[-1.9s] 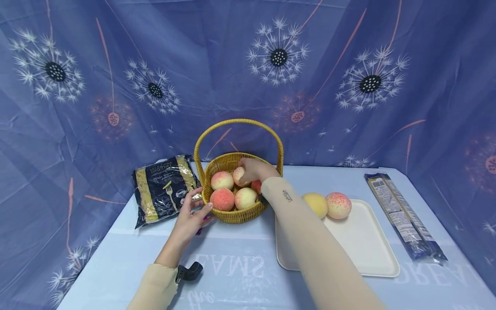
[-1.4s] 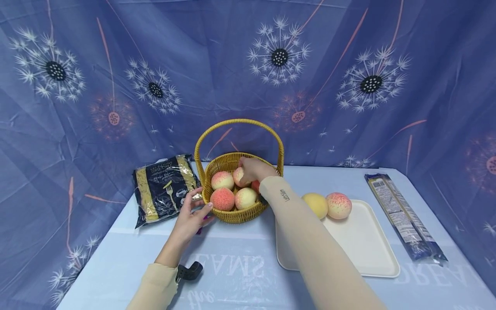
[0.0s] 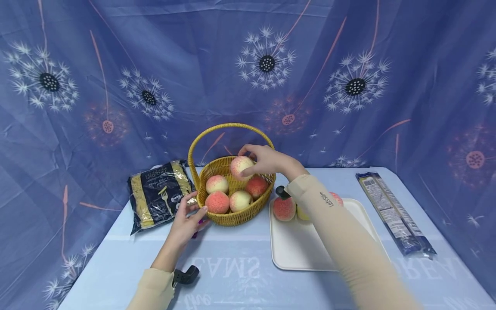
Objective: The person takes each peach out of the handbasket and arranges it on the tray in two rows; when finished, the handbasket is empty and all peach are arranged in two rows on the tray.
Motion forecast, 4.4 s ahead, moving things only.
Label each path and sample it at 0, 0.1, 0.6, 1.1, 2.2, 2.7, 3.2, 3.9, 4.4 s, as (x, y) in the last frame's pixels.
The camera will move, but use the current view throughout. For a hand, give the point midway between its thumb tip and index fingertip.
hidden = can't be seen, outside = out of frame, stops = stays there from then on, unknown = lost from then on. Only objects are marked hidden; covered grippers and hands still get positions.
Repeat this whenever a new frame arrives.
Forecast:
pink and cream peach: (242, 168) (245, 168) (267, 168) (311, 170) (360, 198) (356, 206) stops
right hand: (239, 166) (242, 167) (266, 166) (312, 169) (364, 197) (360, 205) (358, 205) (359, 204) (355, 188)

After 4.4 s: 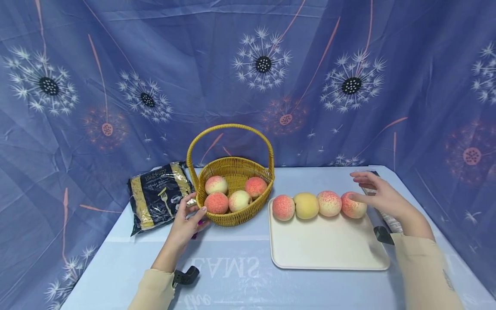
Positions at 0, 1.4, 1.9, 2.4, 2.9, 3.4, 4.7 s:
pink and cream peach: (353, 206) (360, 217) (355, 209) stops
right hand: (353, 186) (363, 215) (357, 209) (355, 202) (318, 184) (252, 184) (209, 183)

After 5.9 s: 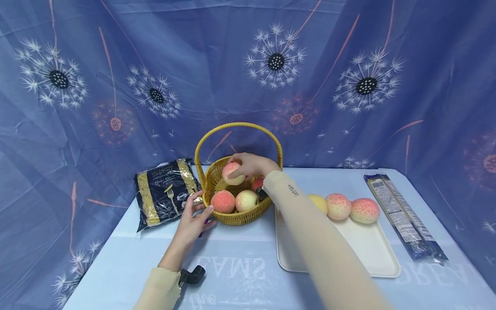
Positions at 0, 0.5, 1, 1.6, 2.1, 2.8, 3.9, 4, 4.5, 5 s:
pink and cream peach: (233, 173) (244, 172) (263, 178) (289, 205) (299, 231) (295, 238) (295, 236) (295, 236) (292, 236) (290, 237)
right hand: (227, 171) (238, 170) (259, 176) (287, 205) (295, 229) (292, 238) (291, 235) (292, 235) (290, 235) (293, 232)

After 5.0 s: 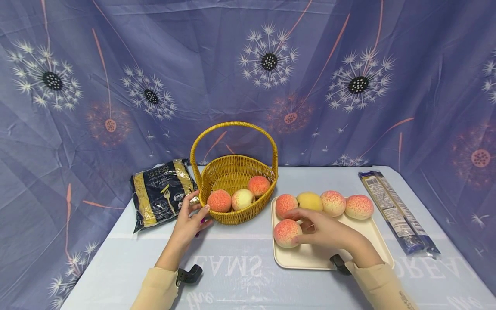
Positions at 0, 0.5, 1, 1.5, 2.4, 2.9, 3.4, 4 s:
reddish peach: (219, 201) (219, 201) (219, 201) (219, 201) (218, 202) (218, 202) (217, 196) (221, 184)
right hand: (288, 230) (272, 203) (227, 185) (211, 189) (210, 202) (211, 205) (209, 198) (212, 185)

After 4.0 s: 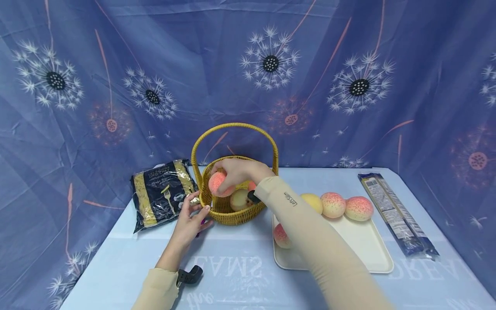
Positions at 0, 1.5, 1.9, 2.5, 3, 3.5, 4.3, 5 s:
reddish peach: (222, 184) (289, 194) (303, 203) (317, 214) (322, 225) (320, 231) stops
right hand: (213, 186) (281, 195) (295, 203) (309, 214) (316, 226) (314, 232) stops

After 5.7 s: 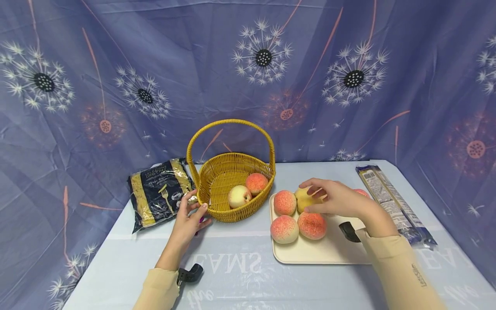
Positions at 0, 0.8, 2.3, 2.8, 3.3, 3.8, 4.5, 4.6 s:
pale yellow peach: (239, 197) (239, 197) (232, 198) (234, 197) (233, 197) (231, 194) stops
right hand: (303, 201) (240, 180) (225, 197) (225, 200) (225, 199) (224, 195) stops

